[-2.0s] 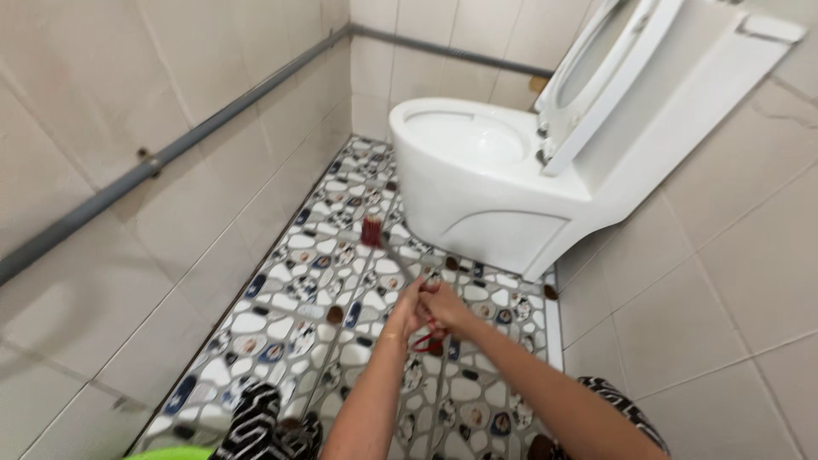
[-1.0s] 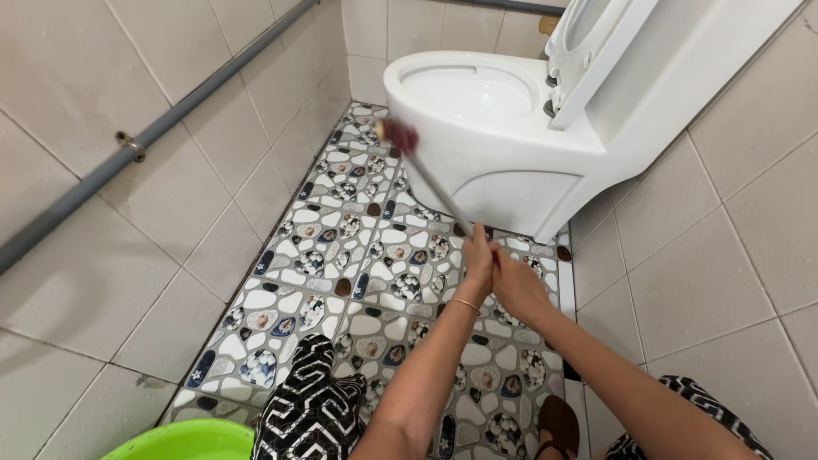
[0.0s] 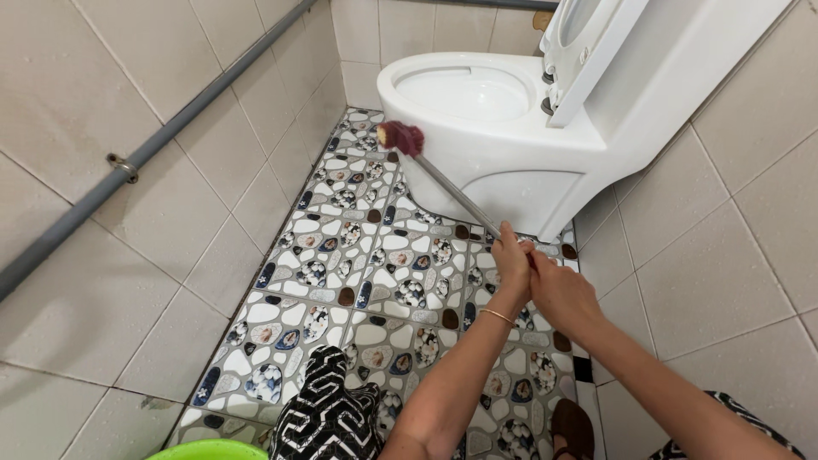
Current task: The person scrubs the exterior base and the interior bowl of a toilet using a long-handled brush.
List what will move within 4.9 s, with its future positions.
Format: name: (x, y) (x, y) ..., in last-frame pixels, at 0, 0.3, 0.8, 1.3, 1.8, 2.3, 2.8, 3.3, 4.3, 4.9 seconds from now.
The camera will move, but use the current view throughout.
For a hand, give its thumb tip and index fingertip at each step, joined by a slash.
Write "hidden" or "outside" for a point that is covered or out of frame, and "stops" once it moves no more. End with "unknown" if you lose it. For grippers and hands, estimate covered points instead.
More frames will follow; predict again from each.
long-handled toilet brush with dark red bristles: (467, 204) (479, 208) (471, 210) (454, 211) (497, 172) (501, 266) (548, 274) (583, 253) (563, 260) (568, 252)
left hand: (504, 229)/(516, 247) (517, 233)/(530, 249) (507, 227)/(518, 244) (476, 214)/(489, 232) (519, 201)/(523, 218) (484, 270)/(468, 276) (461, 317)/(436, 318) (444, 301)/(420, 280) (421, 301)/(399, 288) (427, 285)/(407, 275)
right hand: (533, 272)/(535, 265) (548, 276)/(550, 269) (535, 265)/(536, 259) (493, 242)/(496, 241) (522, 246)/(531, 245) (497, 333)/(480, 348) (525, 305)/(505, 315) (572, 265)/(580, 274) (563, 268)/(566, 271) (567, 263)/(571, 262)

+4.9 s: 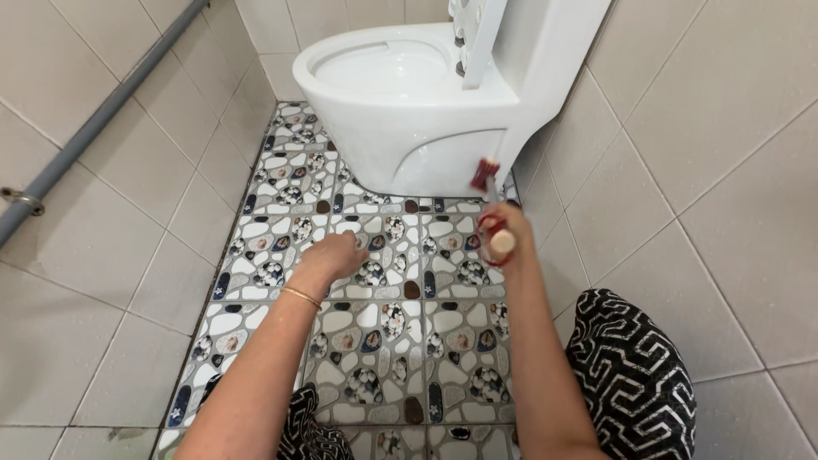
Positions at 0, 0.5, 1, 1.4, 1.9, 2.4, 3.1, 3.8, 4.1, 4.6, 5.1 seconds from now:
long-handled toilet brush with dark red bristles: (493, 201) (509, 201) (486, 201) (432, 216) (402, 228) (455, 212) (492, 206) (471, 207) (465, 218) (439, 209) (431, 220)
left hand: (367, 253)/(349, 248) (370, 254)/(353, 247) (369, 258)/(353, 246) (364, 260)/(349, 251) (361, 261)/(344, 255) (374, 263)/(359, 256) (376, 263)/(359, 251) (380, 259)/(364, 252) stops
right hand: (494, 211)/(497, 210) (512, 218)/(511, 219) (481, 225)/(479, 231) (417, 246)/(421, 242) (400, 243)/(407, 253) (460, 229)/(468, 239) (483, 231)/(485, 233) (462, 227)/(462, 234) (461, 230)/(459, 236) (447, 227)/(450, 236) (444, 234)/(440, 240)

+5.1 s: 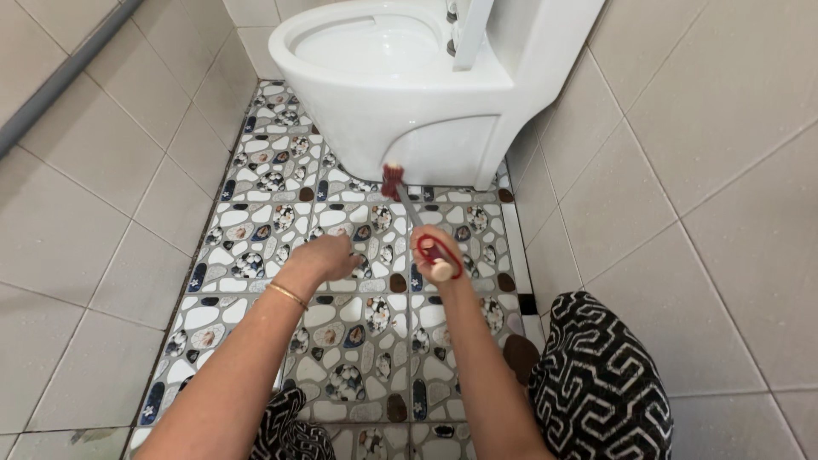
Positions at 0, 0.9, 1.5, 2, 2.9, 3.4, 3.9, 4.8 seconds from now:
long-handled toilet brush with dark red bristles: (413, 215) (471, 235) (510, 239) (534, 251) (510, 191) (521, 232) (525, 260) (514, 211)
left hand: (360, 262)/(342, 256) (368, 260)/(352, 247) (387, 255)/(373, 243) (450, 222)/(436, 206) (454, 192)/(448, 187) (471, 187)/(463, 177) (461, 233)/(460, 223) (450, 225)/(453, 208)
right hand: (426, 229)/(422, 236) (462, 247)/(464, 259) (505, 243)/(508, 246) (540, 287)/(542, 284) (514, 213)/(519, 213) (519, 255)/(529, 242) (519, 283)/(528, 266) (519, 260)/(532, 246)

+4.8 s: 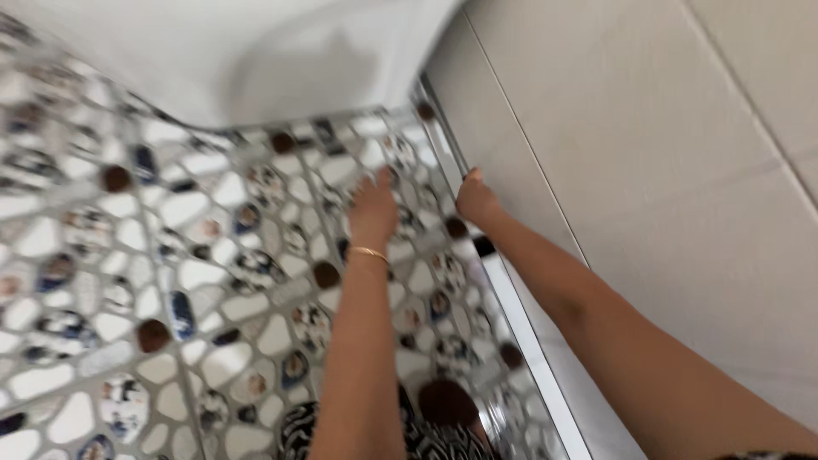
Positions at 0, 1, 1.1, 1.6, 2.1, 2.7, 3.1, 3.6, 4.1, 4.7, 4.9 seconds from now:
long-handled toilet brush with dark red bristles: (449, 138) (457, 177) (465, 169) (449, 123) (444, 109) (449, 147) (453, 122) (437, 109) (443, 112) (455, 140) (441, 99)
left hand: (383, 190)/(382, 164) (362, 214)/(363, 173) (360, 220)/(360, 179) (351, 213)/(351, 174) (346, 215)/(347, 177) (365, 227)/(365, 188) (365, 231)/(369, 190) (370, 202)/(362, 159) (372, 139)/(352, 136) (328, 143)/(331, 147) (329, 146)/(332, 150)
right hand: (468, 200)/(478, 179) (475, 236)/(478, 224) (478, 219)/(482, 205) (455, 169)/(464, 167) (457, 165)/(464, 155) (469, 223)/(474, 199) (460, 172)/(467, 179) (457, 158)/(461, 150) (457, 158)/(460, 147) (474, 194)/(475, 177) (451, 154)/(455, 147)

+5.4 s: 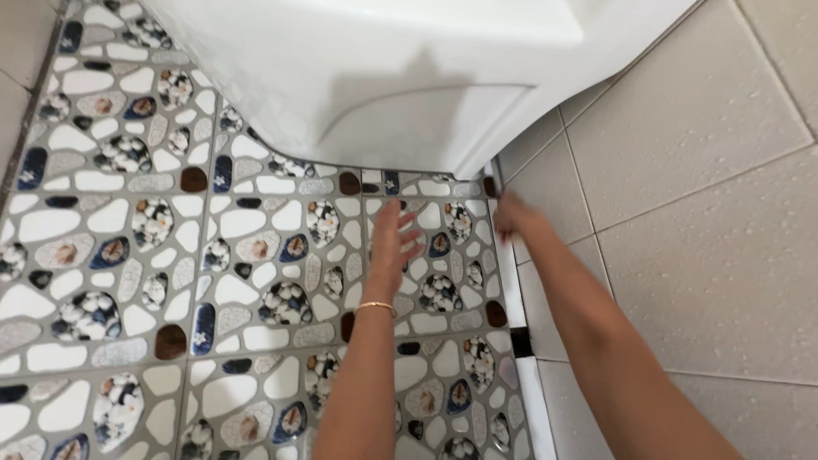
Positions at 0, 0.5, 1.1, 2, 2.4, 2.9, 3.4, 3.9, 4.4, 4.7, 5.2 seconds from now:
long-handled toilet brush with dark red bristles: (498, 183) (501, 202) (519, 251) (519, 263) (504, 341) (360, 384) (431, 342) (248, 308) (198, 268) (163, 284) (272, 236)
left hand: (396, 204)/(395, 204) (416, 209)/(413, 208) (421, 221)/(414, 217) (457, 251)/(444, 239) (438, 300)/(415, 268) (86, 418)/(75, 359) (7, 440)/outside outside outside outside outside
right hand: (500, 228)/(506, 227) (496, 250)/(507, 244) (531, 319)/(541, 293) (542, 354)/(542, 342) (565, 431)/(571, 416) (450, 445)/(453, 416) (481, 441)/(486, 408) (328, 367)/(332, 343) (255, 334)/(257, 306) (258, 324)/(269, 303) (314, 333)/(316, 310)

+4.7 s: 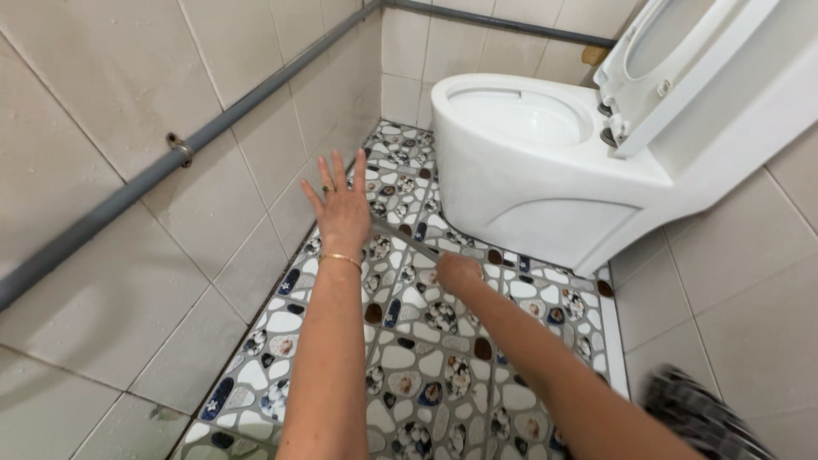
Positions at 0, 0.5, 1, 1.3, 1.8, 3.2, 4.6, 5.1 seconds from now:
long-handled toilet brush with dark red bristles: (406, 239) (445, 246) (441, 307) (461, 288) (537, 227) (513, 201) (512, 203) (516, 228)
left hand: (348, 209)/(356, 154) (349, 225)/(359, 185) (344, 235)/(351, 198) (436, 270)/(429, 250) (575, 243)/(591, 251) (539, 222)/(545, 235) (542, 219)/(552, 231) (537, 228)/(540, 239)
right hand: (443, 277)/(449, 271) (450, 316)/(454, 304) (459, 364)/(468, 362) (480, 336)/(491, 346) (600, 285)/(593, 253) (583, 275)/(573, 241) (583, 260)/(569, 233) (569, 263)/(564, 250)

